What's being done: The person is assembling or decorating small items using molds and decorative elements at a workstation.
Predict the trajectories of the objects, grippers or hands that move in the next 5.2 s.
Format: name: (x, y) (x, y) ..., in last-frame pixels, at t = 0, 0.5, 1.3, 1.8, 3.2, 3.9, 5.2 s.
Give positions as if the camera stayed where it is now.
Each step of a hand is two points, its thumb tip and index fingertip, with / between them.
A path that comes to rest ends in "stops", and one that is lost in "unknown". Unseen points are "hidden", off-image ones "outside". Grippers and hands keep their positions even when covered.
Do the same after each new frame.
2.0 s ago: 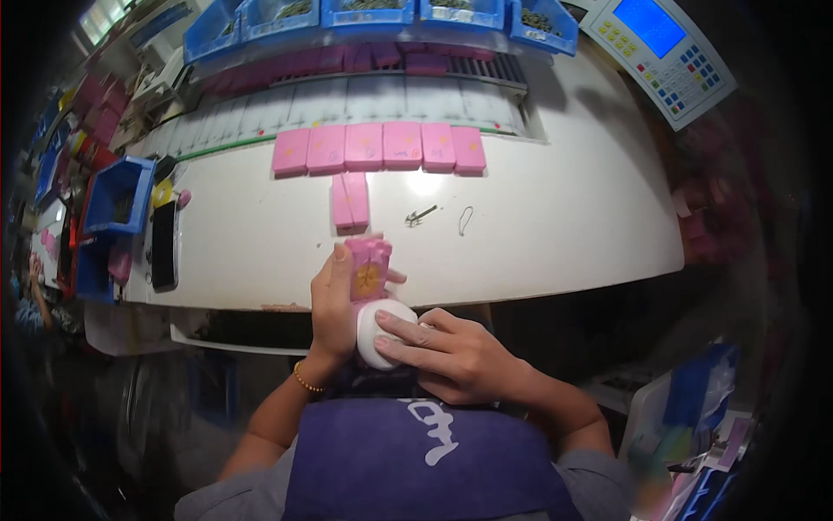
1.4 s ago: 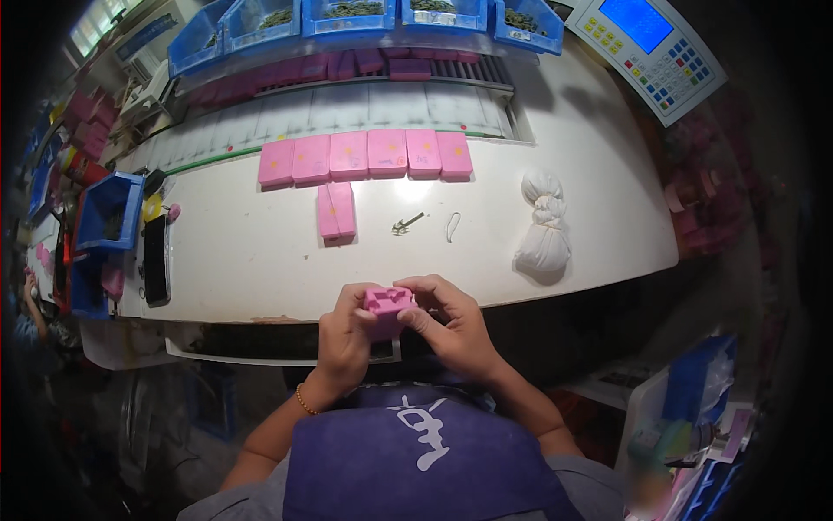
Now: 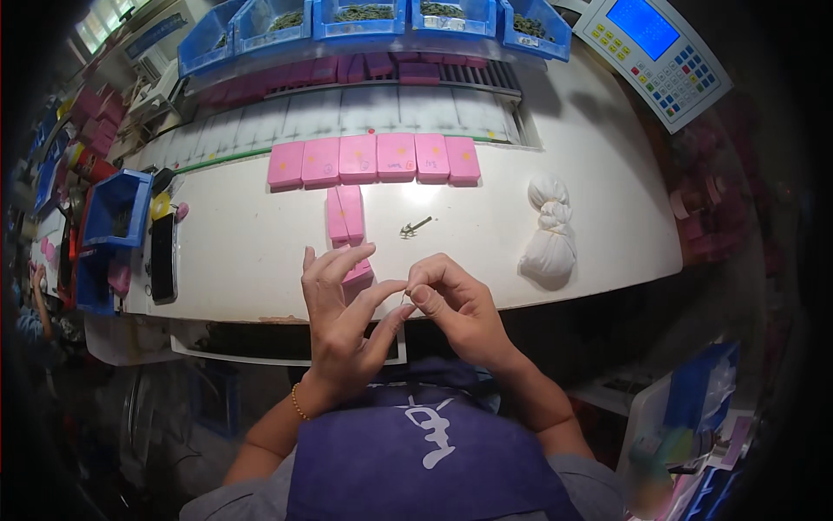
pink rubber mold: (357, 274) (357, 274) (370, 293) (366, 288) (264, 115) (164, 141) (164, 141)
dark green wax ornament: (415, 228) (415, 228) (415, 228) (415, 228) (415, 228) (401, 228) (381, 269)
thin dark rubber band: (405, 296) (374, 326) (386, 283) (367, 283) hidden hidden hidden
left hand: (402, 309)/(398, 285) (367, 302)/(360, 291) (370, 300)/(372, 274) (359, 289)/(355, 267) (271, 113)/(246, 103) (350, 289)/(358, 283) (390, 285)/(392, 273)
right hand: (415, 293)/(410, 291) (401, 331)/(383, 341) (394, 311)/(387, 273) (412, 288)/(404, 276) (454, 273)/(449, 264) (415, 245)/(418, 237) (404, 292)/(399, 284)

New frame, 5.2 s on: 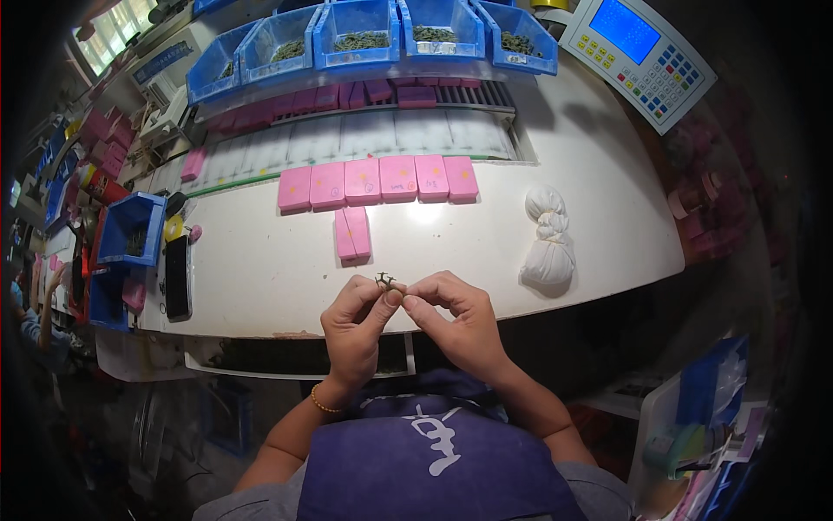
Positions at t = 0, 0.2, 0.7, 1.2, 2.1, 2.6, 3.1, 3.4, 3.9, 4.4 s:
pink rubber mold: (353, 234) (353, 234) (353, 234) (353, 234) (353, 234) (353, 234) (353, 234) (353, 234) (366, 238) (393, 265)
dark green wax ornament: (387, 281) (391, 285) (400, 275) (392, 269) (396, 265) (287, 168) hidden hidden hidden hidden
thin dark rubber band: (350, 233) (350, 233) (350, 233) (350, 233) (350, 233) (350, 233) (350, 233) (350, 233) (370, 247) (394, 263)
left hand: (396, 298)/(398, 287) (400, 301)/(402, 288) (407, 293)/(410, 295) (397, 284)/(396, 286) (399, 282)/(396, 280) (286, 179)/(287, 187) (275, 42)/(271, 47) (289, 75)/(270, 93) (372, 237)/(356, 218) (378, 279)/(379, 226)
right hand: (410, 304)/(405, 297) (413, 304)/(411, 301) (414, 296)/(418, 297) (410, 308)/(404, 307) (412, 326)/(410, 320) (445, 257)/(441, 257) (445, 258)/(438, 258) (443, 247)/(437, 248) (433, 265)/(434, 243) (416, 300)/(416, 256)

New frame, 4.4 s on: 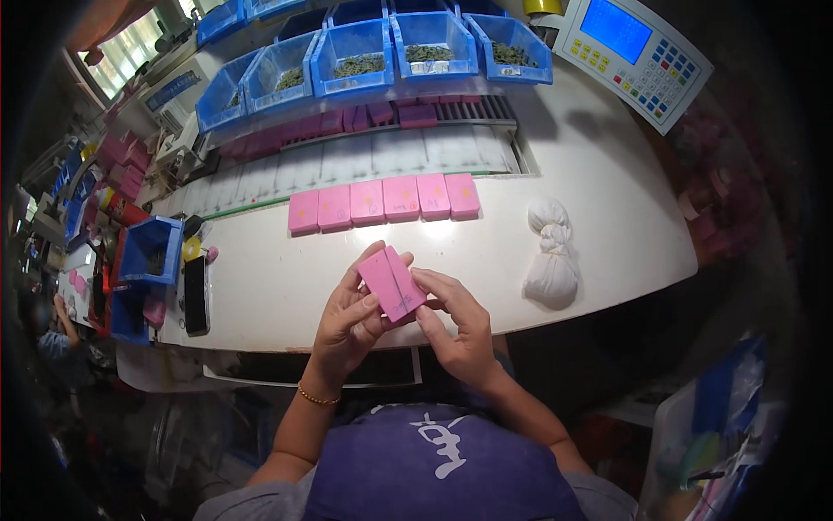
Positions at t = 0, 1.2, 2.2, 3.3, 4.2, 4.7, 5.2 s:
pink rubber mold: (392, 284) (397, 306) (400, 304) (399, 313) (398, 311) (390, 309) (389, 307)
thin dark rubber band: (396, 281) (414, 291) (453, 269) stops
left hand: (379, 297)/(382, 246) (414, 317)/(406, 273) (410, 320)/(399, 275) (412, 333)/(405, 292) (392, 309)/(379, 277) (379, 305)/(371, 279) (329, 282)/(350, 253)
right hand: (417, 316)/(415, 275) (425, 283)/(418, 287) (409, 329)/(407, 286) (396, 287)/(394, 268) (411, 308)/(409, 265) (411, 311)/(408, 269) (436, 320)/(433, 273)

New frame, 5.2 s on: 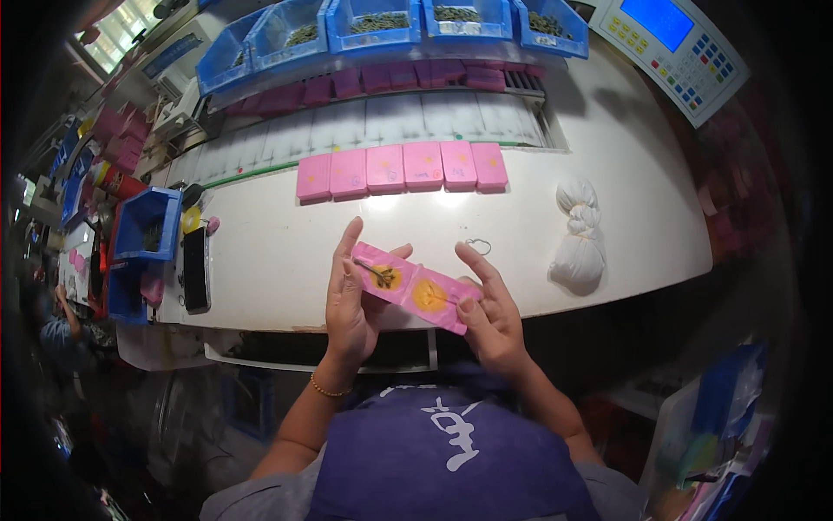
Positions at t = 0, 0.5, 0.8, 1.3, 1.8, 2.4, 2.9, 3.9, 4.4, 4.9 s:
pink rubber mold: (410, 288) (382, 300) (398, 312) (405, 317) (407, 314) (411, 307) stops
dark green wax ornament: (380, 274) (360, 274) (385, 288) (394, 291) (401, 289) stops
left hand: (342, 258)/(363, 225) (312, 246)/(408, 242) (344, 248)/(427, 256) (356, 248)/(426, 278) (364, 252)/(424, 247) (378, 261)/(420, 246) (374, 257)/(420, 246) stops
right hand: (460, 303)/(456, 250) (418, 357)/(424, 294) (434, 303)/(419, 265) (426, 296)/(404, 270) (420, 309)/(424, 275) (414, 304)/(420, 266) (414, 305)/(421, 263) (418, 299)/(429, 252) stops

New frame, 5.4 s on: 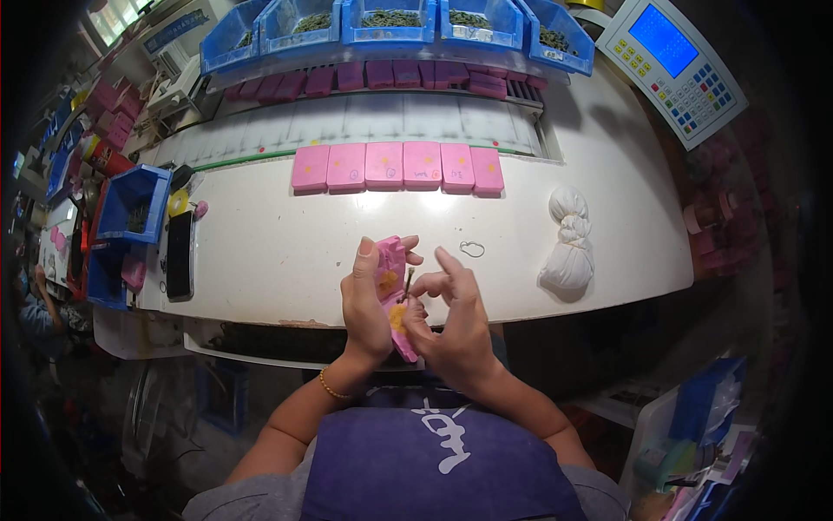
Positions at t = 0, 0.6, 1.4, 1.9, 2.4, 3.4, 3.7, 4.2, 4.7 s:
pink rubber mold: (394, 298) (375, 293) (410, 320) (392, 293) (434, 294) (391, 272) stops
white cloth powder pouch: (568, 245) (568, 245) (435, 254) (516, 284) (578, 237) stops
dark green wax ornament: (409, 284) (470, 230) (470, 230) (470, 230) (470, 230) (477, 229) (495, 219) stops
thin dark rubber band: (471, 249) (471, 249) (471, 249) (471, 249) (471, 249) (471, 249) (471, 249) (443, 272) (407, 338)
left hand: (357, 240)/(407, 239) (335, 234)/(393, 244) (382, 249)/(434, 269) (360, 234)/(410, 240) (412, 281)/(436, 282) (395, 284)/(388, 261) (399, 292)/(390, 260) (376, 295)/(373, 266) (402, 312)/(394, 302)
right hand: (412, 305)/(438, 248) (507, 240)/(522, 199) (454, 296)/(429, 266) (519, 326)/(507, 283) (445, 299)/(440, 273) (481, 238)/(483, 231) (485, 245)/(490, 235) (460, 274)/(462, 267) (432, 366)/(422, 364)

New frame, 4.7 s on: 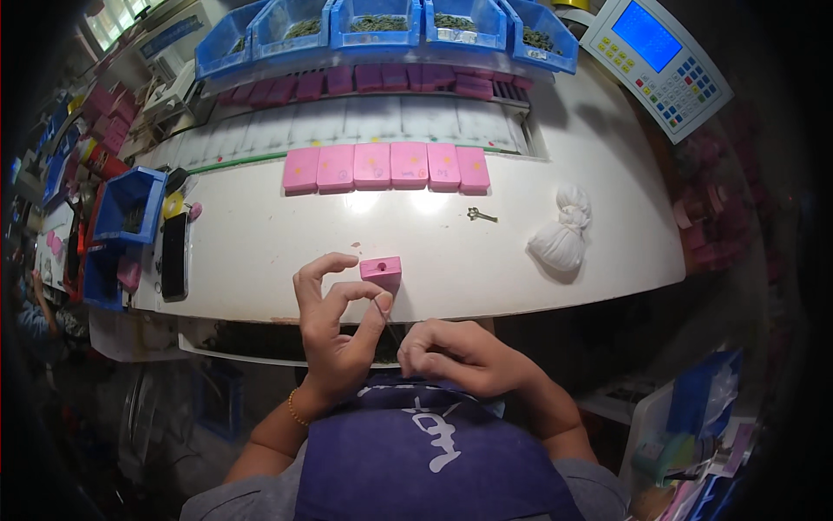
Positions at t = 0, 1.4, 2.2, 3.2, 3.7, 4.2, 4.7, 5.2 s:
pink rubber mold: (380, 270) (384, 288) (334, 260) (234, 122) (228, 98) stops
dark green wax ornament: (480, 215) (480, 215) (482, 213) (481, 240) (480, 235) (480, 229) (474, 199) (473, 198)
thin dark rubber band: (393, 331) (387, 286) (342, 259) hidden hidden hidden hidden hidden
left hand: (389, 307)/(381, 297) (369, 290)/(373, 272) (329, 237)/(332, 237) (266, 129)/(245, 115) (372, 97)/(342, 79) (274, 89)/(262, 79) (272, 80)/(259, 74) (294, 82)/(290, 77)
right hand: (419, 359)/(409, 358) (412, 305)/(400, 287) (495, 222)/(497, 215) (495, 257)/(499, 243) (493, 260)/(498, 246) (494, 261)/(500, 247) (483, 235)/(487, 221) (477, 231)/(481, 217)

